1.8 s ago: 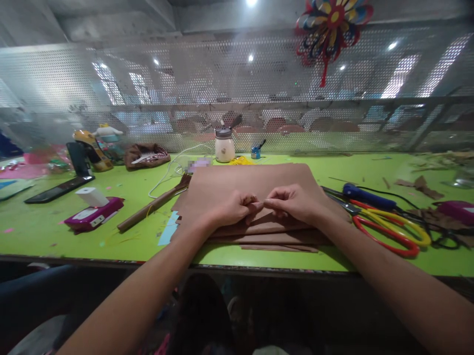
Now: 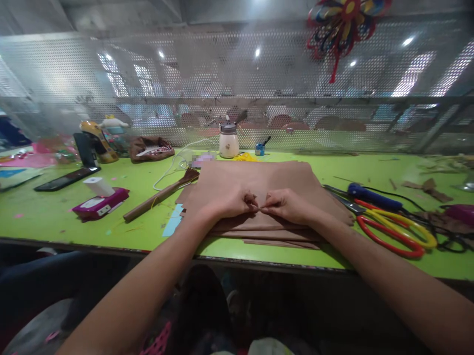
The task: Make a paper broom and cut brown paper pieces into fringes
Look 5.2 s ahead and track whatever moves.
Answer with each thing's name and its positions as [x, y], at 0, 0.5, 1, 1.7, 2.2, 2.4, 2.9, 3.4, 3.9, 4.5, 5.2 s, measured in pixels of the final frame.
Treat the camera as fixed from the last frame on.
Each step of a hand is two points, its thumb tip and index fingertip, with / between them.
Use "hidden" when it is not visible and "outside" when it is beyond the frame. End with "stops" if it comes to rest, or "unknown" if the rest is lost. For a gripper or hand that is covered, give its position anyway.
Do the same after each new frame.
folded brown paper strip: [259, 210] [262, 213] [265, 215] [259, 208] [261, 209] [262, 208] [264, 204] [270, 201] [273, 196] [262, 206] [263, 212]
left hand: [257, 210]/[256, 211] [254, 212]/[255, 215] [254, 213]/[252, 217] [264, 206]/[254, 211] [265, 208]/[259, 211] [268, 207]/[261, 212] [268, 205]/[256, 214] [265, 199]/[259, 207] [267, 204]/[266, 212] [265, 202]/[263, 202] [259, 211]/[259, 214]
right hand: [263, 210]/[261, 214] [272, 210]/[269, 215] [276, 213]/[277, 219] [271, 204]/[273, 213] [270, 205]/[268, 208] [268, 204]/[275, 211] [271, 201]/[279, 207] [278, 205]/[265, 193] [276, 204]/[270, 203] [269, 206]/[268, 212] [269, 211]/[267, 215]

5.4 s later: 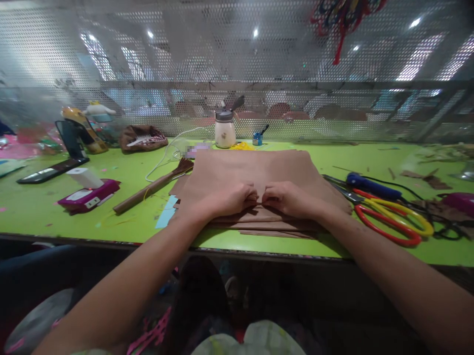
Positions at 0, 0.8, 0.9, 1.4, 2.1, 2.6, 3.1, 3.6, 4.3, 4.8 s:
folded brown paper strip: [259, 204] [261, 203] [261, 201] [259, 196] [257, 196] [264, 195] [264, 193] [267, 185] [260, 200] [262, 197]
small bundle of brown paper pieces: hidden hidden hidden [239, 181] [244, 184] [248, 187] [246, 185] [242, 181] [245, 188] [244, 187]
left hand: [255, 200]/[252, 207] [250, 202]/[249, 207] [252, 202]/[250, 207] [257, 192]/[248, 199] [262, 198]/[259, 204] [265, 197]/[266, 199] [265, 197]/[261, 201] [263, 191]/[255, 198] [262, 201]/[260, 205] [262, 202]/[259, 211]
right hand: [267, 201]/[264, 206] [272, 203]/[275, 206] [270, 202]/[275, 204] [270, 196]/[272, 201] [267, 199]/[262, 195] [266, 190]/[270, 196] [268, 188]/[274, 193] [278, 177]/[279, 186] [272, 194]/[267, 193] [270, 197]/[266, 196]

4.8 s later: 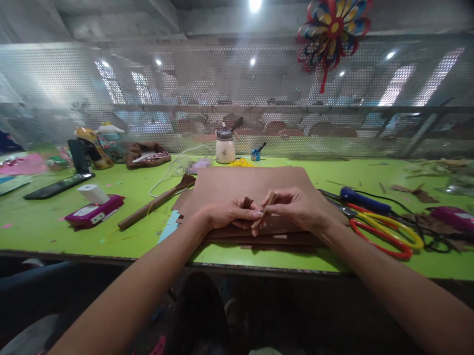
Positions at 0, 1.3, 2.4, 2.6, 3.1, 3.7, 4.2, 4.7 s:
folded brown paper strip: [262, 212] [254, 208] [259, 218] [259, 217] [260, 221] [262, 222] [263, 212] [260, 211]
small bundle of brown paper pieces: [246, 203] [241, 189] [250, 207] [250, 208] [250, 210] [249, 214] [246, 201] [244, 200]
left hand: [262, 217]/[260, 226] [261, 198]/[255, 197] [257, 219]/[256, 221] [257, 220]/[258, 222] [254, 221]/[252, 223] [249, 220]/[250, 225] [259, 207]/[251, 218] [262, 212]/[254, 220]
right hand: [270, 212]/[265, 211] [260, 209]/[263, 219] [266, 219]/[262, 221] [264, 218]/[260, 220] [270, 219]/[268, 223] [275, 223]/[277, 227] [276, 214]/[278, 218] [274, 210]/[274, 212]

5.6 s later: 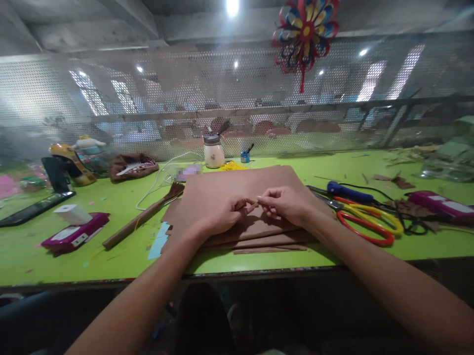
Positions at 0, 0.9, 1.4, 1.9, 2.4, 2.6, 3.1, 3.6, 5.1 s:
folded brown paper strip: [254, 205] [254, 204] [256, 207] [255, 205] [253, 207] [254, 204] [254, 220] [254, 223] [247, 199]
small bundle of brown paper pieces: [240, 204] [237, 203] [237, 202] [235, 202] [236, 202] [236, 202] [237, 203] [236, 202] [226, 193]
left hand: [256, 210]/[259, 211] [255, 212]/[255, 217] [255, 213]/[253, 212] [254, 212]/[250, 213] [254, 213]/[254, 215] [254, 212]/[254, 215] [255, 213]/[252, 214] [254, 213]/[251, 213] [246, 198]/[245, 202]
right hand: [260, 200]/[264, 207] [262, 191]/[263, 201] [258, 200]/[257, 198] [261, 192]/[256, 202] [259, 196]/[259, 209] [267, 186]/[258, 203] [257, 197]/[262, 207] [254, 203]/[257, 210] [252, 208]/[258, 219]

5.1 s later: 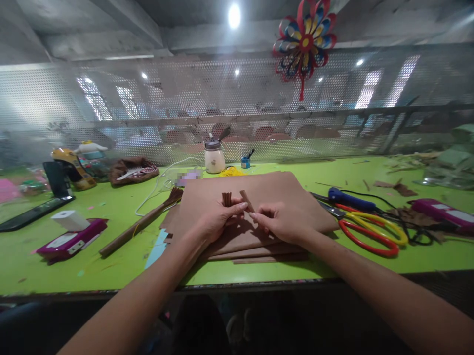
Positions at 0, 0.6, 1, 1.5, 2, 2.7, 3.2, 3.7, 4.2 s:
folded brown paper strip: [248, 206] [248, 205] [248, 205] [247, 204] [247, 204] [244, 202] [241, 201] stops
small bundle of brown paper pieces: [227, 200] [228, 201] [225, 199] [225, 200] [223, 197] [218, 195] [215, 196] [209, 194] [211, 195]
scissors with red and yellow handles: [356, 223] [356, 223] [356, 223] [356, 223] [356, 223] [348, 219] [383, 232] [272, 226] [272, 230]
left hand: [247, 205]/[246, 210] [249, 211]/[247, 214] [246, 207]/[244, 208] [245, 207]/[243, 206] [244, 204]/[242, 203] [240, 201]/[239, 203] [237, 200]/[236, 201] [231, 198]/[231, 201] [232, 200]/[230, 200]
right hand: [253, 216]/[259, 228] [254, 217]/[258, 228] [254, 217]/[261, 228] [254, 217]/[260, 228] [256, 210]/[259, 221] [364, 231]/[342, 211] [392, 244]/[364, 216] [270, 236]/[271, 217] [268, 242]/[269, 220]

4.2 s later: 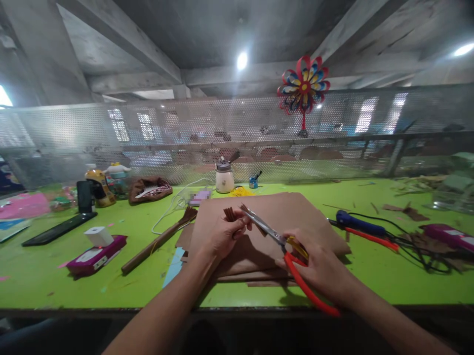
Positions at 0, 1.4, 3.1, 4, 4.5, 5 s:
folded brown paper strip: [256, 223] [256, 225] [251, 230] [260, 230] [262, 223] [271, 218]
small bundle of brown paper pieces: [230, 214] [229, 214] [235, 217] [245, 224] [246, 223] [245, 218]
scissors with red and yellow handles: [287, 248] [287, 253] hidden [362, 246] stops
left hand: [249, 219]/[246, 220] [249, 219]/[248, 221] [252, 224]/[252, 222] [261, 229]/[263, 234] [261, 230]/[260, 236] [256, 227]/[261, 221]

